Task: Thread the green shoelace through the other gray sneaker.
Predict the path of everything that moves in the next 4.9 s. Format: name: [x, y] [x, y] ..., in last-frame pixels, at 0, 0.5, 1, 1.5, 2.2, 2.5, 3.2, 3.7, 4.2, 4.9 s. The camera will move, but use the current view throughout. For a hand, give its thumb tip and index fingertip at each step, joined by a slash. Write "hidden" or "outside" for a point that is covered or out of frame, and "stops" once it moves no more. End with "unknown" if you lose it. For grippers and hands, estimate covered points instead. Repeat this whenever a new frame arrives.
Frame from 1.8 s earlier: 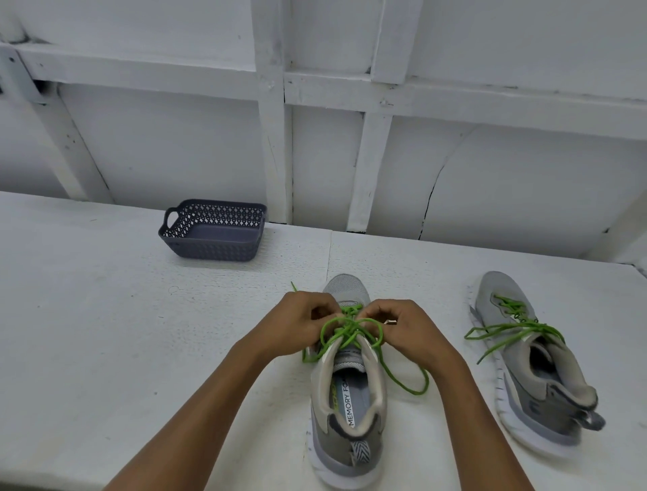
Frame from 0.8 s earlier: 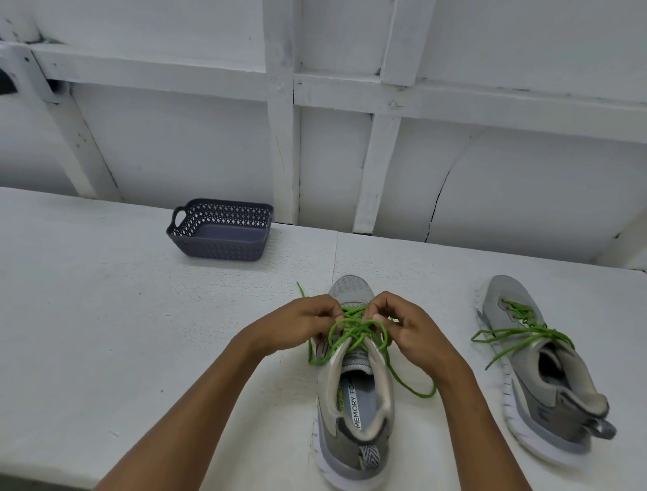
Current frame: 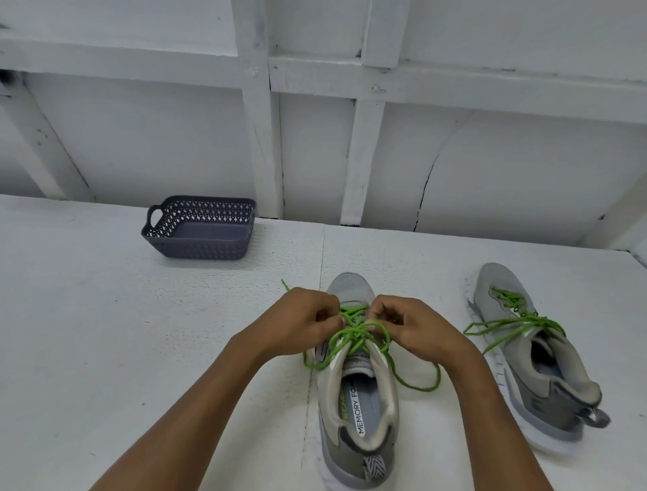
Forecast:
gray sneaker with green laces: [355, 383] [355, 383] [355, 383] [350, 377] [350, 373] [355, 363] stops
green shoelace: [356, 331] [351, 325] [353, 324] [355, 322] [353, 321] stops
left hand: [341, 317]/[323, 328] [325, 315]/[307, 318] [337, 322]/[343, 322] [334, 319]/[337, 325] [334, 323]/[336, 320] [335, 309]/[340, 306] [332, 307]/[314, 324] [332, 310]/[324, 326] [340, 310]/[339, 322] [334, 310]/[330, 319]
right hand: [362, 325]/[370, 330] [373, 327]/[383, 331] [362, 321]/[358, 323] [370, 318]/[370, 327] [371, 310]/[371, 318] [373, 303]/[371, 306] [373, 314]/[384, 325] [375, 313]/[375, 321] [371, 315]/[369, 321] [377, 312]/[378, 322]

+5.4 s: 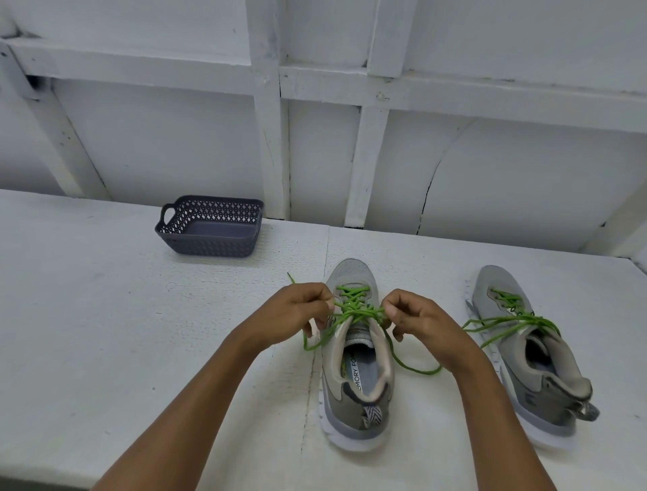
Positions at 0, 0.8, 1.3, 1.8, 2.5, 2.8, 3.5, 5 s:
left hand: [332, 306]/[331, 315] [336, 302]/[326, 318] [333, 309]/[320, 323] [352, 318]/[348, 313] [350, 313]/[338, 310] [329, 319]/[333, 323] [350, 314]/[328, 324] [338, 326]/[334, 329]
right hand: [381, 310]/[382, 319] [375, 308]/[387, 322] [379, 314]/[385, 327] [366, 318]/[371, 320] [369, 306]/[371, 312] [388, 316]/[376, 303] [376, 310]/[386, 312] [373, 326]/[382, 330]

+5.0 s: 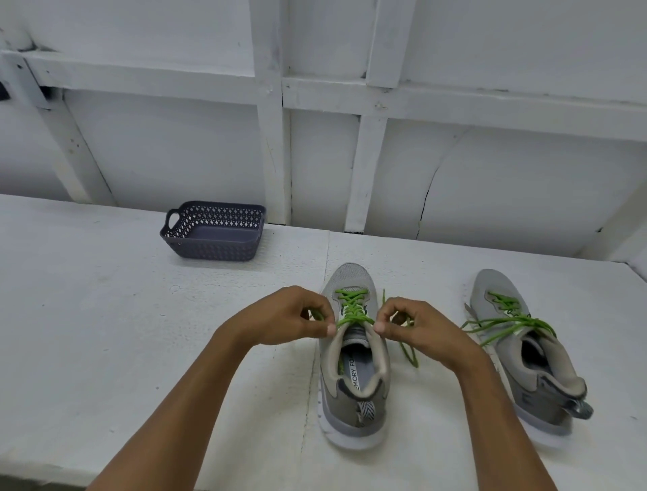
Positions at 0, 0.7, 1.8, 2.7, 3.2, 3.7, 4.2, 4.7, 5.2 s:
green shoelace: [355, 316] [355, 316] [358, 288] [360, 299] [366, 298] [361, 289] [355, 295] stops
left hand: [337, 327]/[334, 329] [330, 289]/[320, 313] [351, 255]/[354, 260] [361, 275]/[367, 277] [356, 275]/[358, 275] [344, 277]/[331, 284] [310, 278]/[319, 292] [314, 276]/[306, 299] [305, 285]/[289, 293]
right hand: [372, 327]/[380, 331] [389, 302]/[390, 324] [372, 264]/[370, 260] [365, 283]/[367, 284] [360, 273]/[355, 284] [394, 245]/[389, 277] [398, 254]/[402, 276] [404, 260]/[404, 274] [408, 252]/[398, 268]

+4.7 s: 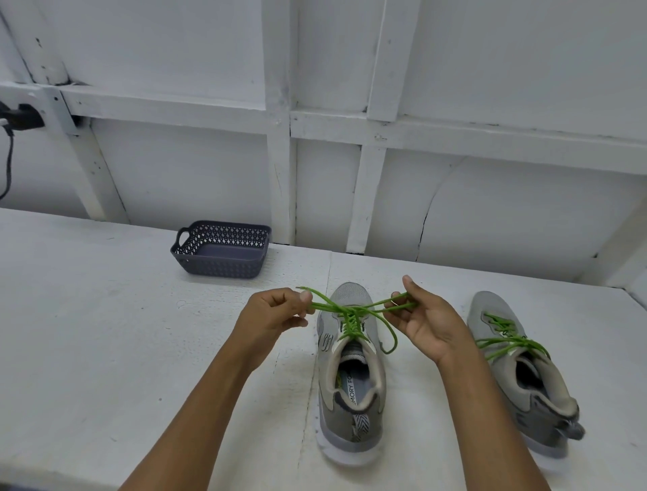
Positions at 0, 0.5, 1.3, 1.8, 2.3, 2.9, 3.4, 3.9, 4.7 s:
green shoelace: [353, 313] [353, 316] [352, 332] [352, 331] [341, 336] [342, 333] [352, 333] stops
left hand: [315, 292]/[307, 314] [306, 300]/[291, 307] [319, 280]/[306, 298] [328, 319]/[321, 310] [335, 326]/[335, 331] [314, 322]/[313, 326] [318, 359]/[315, 360] [309, 286]/[309, 313] [339, 308]/[323, 304]
right hand: [400, 279]/[400, 293] [405, 272]/[395, 286] [413, 278]/[421, 303] [368, 306]/[372, 298] [343, 339]/[346, 330] [346, 338]/[347, 332] [384, 354]/[394, 366] [415, 280]/[412, 310] [388, 329]/[389, 330]

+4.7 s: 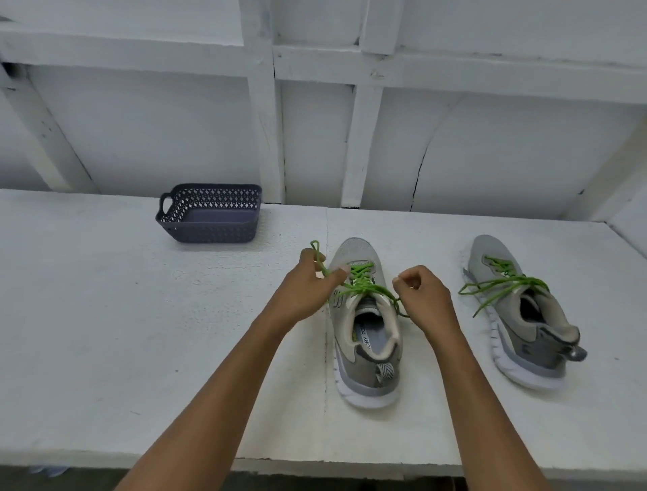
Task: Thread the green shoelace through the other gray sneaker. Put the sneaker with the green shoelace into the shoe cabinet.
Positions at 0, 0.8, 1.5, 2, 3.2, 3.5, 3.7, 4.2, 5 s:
gray sneaker with green laces: [364, 323] [448, 335] [460, 427] outside outside outside outside [341, 466] [335, 428]
gray sneaker with green laces: [520, 312] [522, 318] [498, 389] outside outside outside [378, 486] [374, 442] [367, 406]
green shoelace: [362, 286] [459, 297] [450, 357] hidden outside outside [339, 473] [339, 441] [332, 404]
left hand: [349, 264]/[330, 262] [452, 308]/[445, 285] [462, 407]/[464, 418] outside outside outside outside/[342, 489] [353, 466]/[348, 453] [353, 432]/[329, 407]
right hand: [396, 280]/[397, 281] [523, 327]/[529, 309] [499, 405]/[507, 392] outside outside outside outside/[377, 490] [365, 464]/[370, 453] [350, 432]/[379, 405]

